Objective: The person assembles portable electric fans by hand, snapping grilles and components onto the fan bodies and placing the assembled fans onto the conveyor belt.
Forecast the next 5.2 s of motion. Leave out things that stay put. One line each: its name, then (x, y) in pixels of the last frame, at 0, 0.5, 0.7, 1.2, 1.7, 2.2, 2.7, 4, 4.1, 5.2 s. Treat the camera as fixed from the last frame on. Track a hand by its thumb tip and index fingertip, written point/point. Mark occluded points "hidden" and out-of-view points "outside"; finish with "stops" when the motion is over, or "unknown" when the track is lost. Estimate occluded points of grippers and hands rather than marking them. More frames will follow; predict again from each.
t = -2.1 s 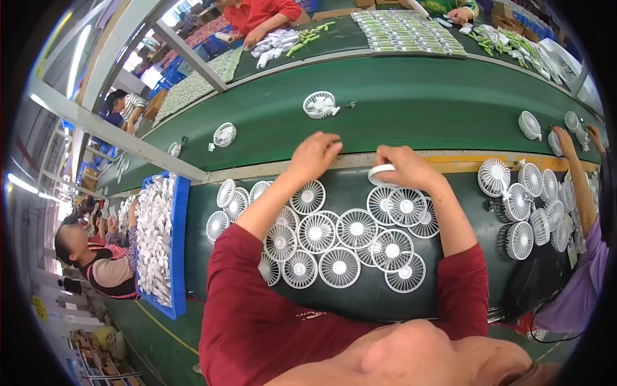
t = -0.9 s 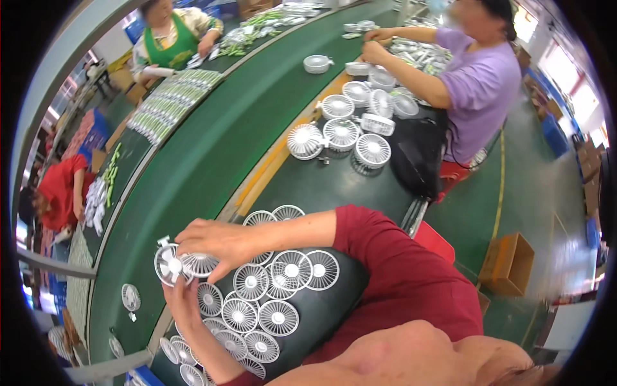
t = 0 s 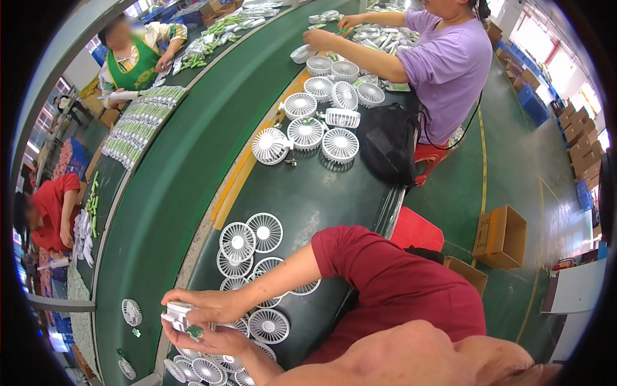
white fan body with circuit board: (185, 319) (191, 324) (192, 330) (190, 333) (184, 325) (177, 233) (212, 145) stops
white round fan grille: (188, 312) (197, 317) (200, 326) (194, 332) (187, 322) (179, 231) (211, 142) stops
white fan body with circuit board: (131, 312) (131, 312) (131, 312) (131, 312) (131, 312) (131, 312) (131, 312) (198, 301) (197, 301) (188, 317)
white round fan grille: (237, 241) (237, 241) (237, 241) (237, 241) (237, 241) (237, 241) (237, 241) (198, 295) (197, 296) (191, 310)
left hand: (187, 324)/(163, 317) (179, 325)/(162, 307) (175, 322)/(163, 302) (184, 320)/(170, 302) (172, 324)/(161, 307) (182, 298)/(174, 285) (156, 306)/(144, 301) (173, 303)/(174, 282) (174, 304)/(174, 284) (177, 330)/(160, 310)
right hand: (186, 319)/(166, 304) (182, 321)/(164, 311) (218, 347)/(160, 312) (205, 336)/(162, 305) (194, 323)/(161, 302) (180, 249)/(166, 214) (225, 259)/(200, 238) (186, 293)/(169, 283) (189, 301)/(170, 289) (200, 335)/(164, 299)

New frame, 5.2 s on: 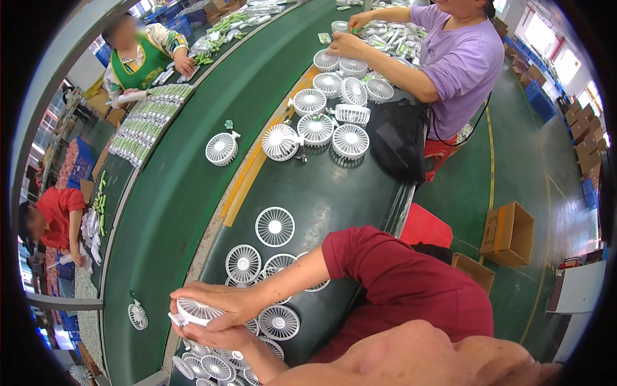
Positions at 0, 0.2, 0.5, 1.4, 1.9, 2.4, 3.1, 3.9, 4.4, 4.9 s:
white fan body with circuit board: (198, 315) (199, 311) (178, 273) (182, 155) stops
white round fan grille: (200, 308) (202, 304) (182, 268) (181, 151) stops
white fan body with circuit board: (138, 316) (138, 316) (138, 316) (139, 295) (150, 294) (183, 323) (193, 339) (157, 236) stops
white round fan grille: (243, 263) (243, 263) (243, 263) (241, 261) (225, 237) (191, 302) (198, 328) (156, 234) stops
white round fan grille: (275, 227) (275, 227) (275, 227) (275, 227) (275, 227) (275, 227) (275, 227) (275, 227) (263, 224) (223, 235)
left hand: (186, 328)/(169, 309) (186, 324)/(174, 308) (202, 297)/(185, 289) (144, 290)/(131, 286) (156, 297)/(147, 294) (177, 320)/(177, 295) (191, 342)/(176, 319) (244, 278)/(230, 268) (256, 273)/(242, 264) (255, 273)/(227, 262)
right hand: (210, 333)/(173, 297) (205, 324)/(177, 295) (201, 279)/(179, 247) (263, 270)/(233, 261) (229, 247)/(223, 235) (198, 298)/(169, 279) (213, 341)/(179, 316) (256, 223)/(235, 202) (279, 235)/(254, 218) (238, 243)/(217, 226)

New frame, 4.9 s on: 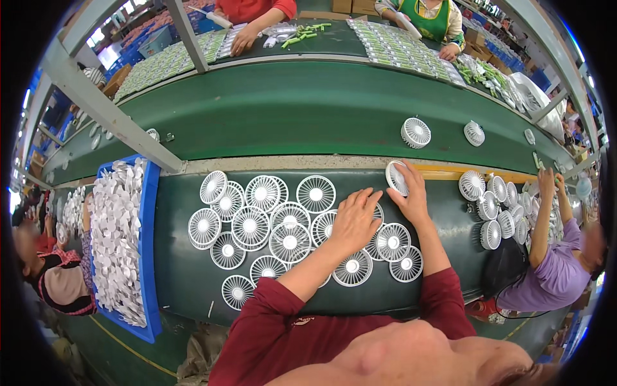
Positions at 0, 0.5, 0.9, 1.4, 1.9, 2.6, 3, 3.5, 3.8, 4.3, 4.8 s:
left hand: (376, 220)/(377, 192) (375, 223)/(378, 199) (375, 223)/(377, 199) (376, 222)/(378, 200) (373, 224)/(376, 204) (366, 224)/(371, 206) (372, 221)/(377, 202) (381, 223)/(381, 206) (381, 222)/(381, 206) (368, 221)/(373, 201) (364, 220)/(369, 203)
right hand: (386, 192)/(395, 167) (409, 177)/(407, 170) (387, 191)/(396, 169) (387, 191)/(399, 166) (380, 193)/(391, 169) (375, 195)/(387, 171) (380, 191)/(391, 165) (390, 187)/(399, 162) (387, 182)/(397, 158) (375, 184)/(388, 159) (373, 189)/(386, 164)

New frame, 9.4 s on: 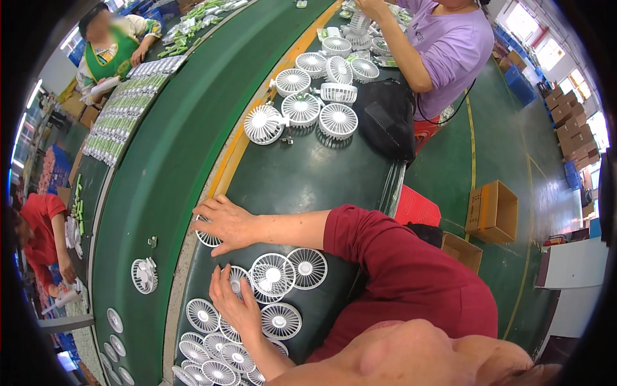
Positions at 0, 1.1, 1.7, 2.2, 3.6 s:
white fan body with circuit board: (145, 276) (147, 270) (196, 341) (179, 322) outside
white round fan grille: (209, 230) (146, 255) (195, 326) (185, 306) (205, 368)
left hand: (241, 282)/(224, 269) (219, 271)/(201, 263) (190, 351)/(166, 322) (159, 324)/(156, 291) outside
right hand: (215, 254)/(193, 228) (162, 267)/(136, 256) (220, 351)/(166, 313) (212, 325)/(149, 302) (198, 378)/(169, 358)

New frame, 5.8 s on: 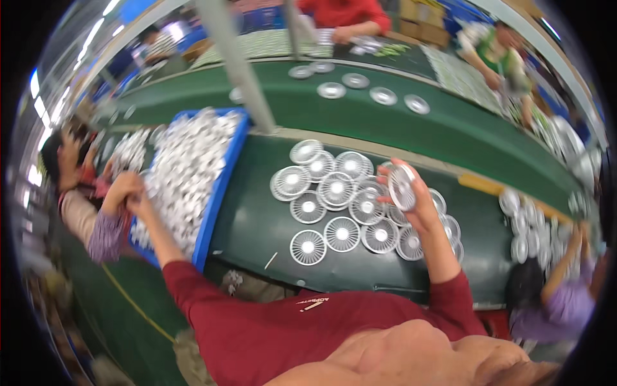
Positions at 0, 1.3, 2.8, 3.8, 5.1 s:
white round fan grille: (416, 103) (430, 112) (401, 98) (468, 199) (498, 211)
white round fan grille: (383, 96) (383, 96) (400, 91) (471, 199) (478, 230)
white round fan grille: (355, 81) (355, 81) (400, 93) (469, 200) (477, 230)
white round fan grille: (331, 90) (331, 90) (331, 90) (453, 196) (454, 228)
white round fan grille: (321, 67) (321, 67) (390, 117) (447, 196) (455, 225)
white round fan grille: (302, 71) (302, 71) (386, 112) (448, 195) (455, 223)
left hand: (130, 190)/(126, 186) (328, 77)/(324, 69) (384, 133)/(387, 107) (431, 207)/(449, 182) (443, 196)/(453, 181)
right hand: (417, 179)/(395, 160) (411, 110)/(424, 100) (395, 109)/(397, 91) (453, 214)/(464, 182) (497, 206)/(493, 202)

